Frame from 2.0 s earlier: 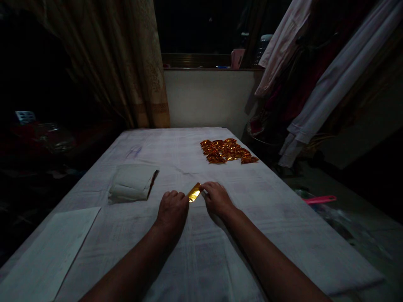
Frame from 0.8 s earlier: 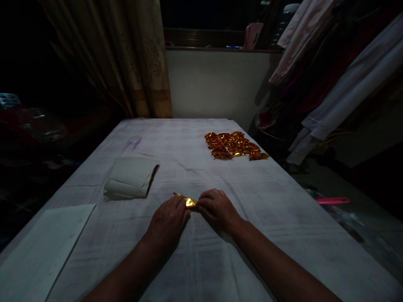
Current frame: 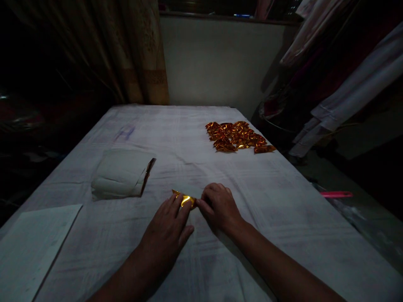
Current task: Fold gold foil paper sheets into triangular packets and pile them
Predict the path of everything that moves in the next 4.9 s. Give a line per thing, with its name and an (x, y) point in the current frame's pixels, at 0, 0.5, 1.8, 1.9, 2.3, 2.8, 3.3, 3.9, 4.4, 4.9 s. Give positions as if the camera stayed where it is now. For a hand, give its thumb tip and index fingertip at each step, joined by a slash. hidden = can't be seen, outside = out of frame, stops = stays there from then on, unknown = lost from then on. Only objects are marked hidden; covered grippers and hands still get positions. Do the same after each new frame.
left hand: (187, 224)/(193, 203) (189, 225)/(195, 204) (187, 225)/(194, 207) (185, 225)/(193, 208) (183, 217)/(191, 211) (185, 212)/(191, 212) (187, 211)/(193, 209) (185, 207)/(190, 204) (180, 206)/(182, 207) (181, 208)/(185, 203)
right hand: (198, 200)/(203, 204) (198, 198)/(203, 203) (200, 199)/(200, 200) (202, 198)/(201, 200) (211, 194)/(205, 195) (214, 205)/(202, 194) (207, 207)/(200, 200) (198, 205)/(194, 203) (203, 207)/(192, 194) (193, 214)/(190, 216)

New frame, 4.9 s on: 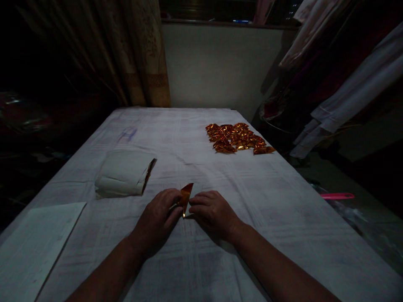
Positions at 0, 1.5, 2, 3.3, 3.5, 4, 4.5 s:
left hand: (181, 207)/(185, 202) (179, 200)/(185, 197) (179, 208)/(188, 194) (184, 205)/(183, 205) (183, 208)/(184, 204) (182, 205)/(179, 209) (180, 202)/(178, 206)
right hand: (192, 213)/(190, 215) (191, 212)/(192, 207) (199, 210)/(196, 205) (201, 209)/(196, 205) (200, 204)/(197, 204) (202, 201)/(200, 203) (203, 199)/(203, 202)

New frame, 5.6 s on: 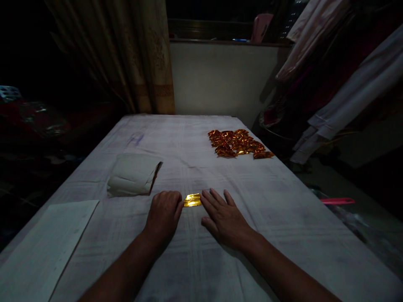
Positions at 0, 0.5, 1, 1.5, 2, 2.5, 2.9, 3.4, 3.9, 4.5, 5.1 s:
gold foil paper sheet: (192, 200) (193, 199) (194, 200) (194, 199) (203, 201) (197, 203) stops
left hand: (181, 202)/(180, 205) (189, 224)/(189, 202) (187, 217)/(191, 203) (187, 214)/(187, 209) (195, 206)/(198, 202) (190, 217)/(201, 207) (196, 228)/(203, 216) (191, 223)/(197, 209) (193, 227)/(200, 222) stops
right hand: (202, 219)/(198, 198) (200, 219)/(198, 197) (198, 212)/(197, 194) (204, 212)/(205, 193) (212, 209)/(208, 195) (213, 209)/(204, 194) (207, 207)/(201, 202) (206, 215)/(204, 218) (206, 217)/(204, 217) (205, 211)/(205, 213) (204, 211)/(205, 213)

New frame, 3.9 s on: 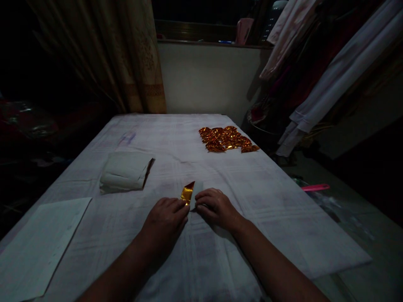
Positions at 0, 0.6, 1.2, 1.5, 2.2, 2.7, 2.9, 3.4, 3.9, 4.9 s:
left hand: (185, 216)/(191, 211) (185, 217)/(192, 208) (185, 218)/(193, 210) (184, 218)/(193, 210) (184, 218)/(193, 211) (185, 217)/(193, 212) (183, 215)/(191, 212) (184, 205)/(185, 203) (179, 200)/(184, 200) (190, 215)/(197, 205)
right hand: (197, 206)/(195, 207) (196, 201)/(196, 204) (195, 201)/(196, 204) (195, 201)/(196, 203) (199, 199)/(197, 200) (198, 198)/(196, 198) (206, 193)/(201, 192) (211, 196)/(200, 185) (198, 202)/(196, 203) (199, 200)/(195, 200)

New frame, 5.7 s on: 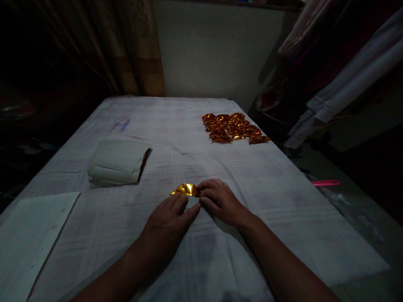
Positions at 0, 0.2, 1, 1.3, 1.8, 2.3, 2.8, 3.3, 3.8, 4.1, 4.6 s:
right hand: (201, 198)/(198, 201) (200, 197)/(200, 200) (206, 199)/(202, 199) (203, 195)/(201, 196) (206, 193)/(203, 192) (203, 193)/(204, 186) (205, 194)/(202, 185) (207, 197)/(201, 193) (205, 195)/(204, 195) (208, 192)/(206, 194) (202, 197)/(204, 188)

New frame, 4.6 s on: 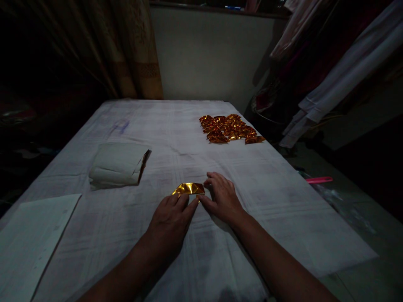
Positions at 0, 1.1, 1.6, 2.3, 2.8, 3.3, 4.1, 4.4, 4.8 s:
left hand: (187, 212)/(199, 199) (190, 213)/(197, 210) (182, 205)/(188, 200) (174, 200)/(182, 199) (179, 204)/(183, 200) (180, 206)/(181, 200) (177, 198)/(181, 196) (178, 198)/(181, 195) (178, 199)/(180, 200)
right hand: (201, 195)/(203, 187) (203, 194)/(198, 190) (197, 201)/(193, 195) (199, 200)/(198, 198) (199, 199)/(198, 198) (199, 198)/(198, 198) (203, 192)/(202, 182) (202, 192)/(199, 186) (197, 194)/(194, 192)

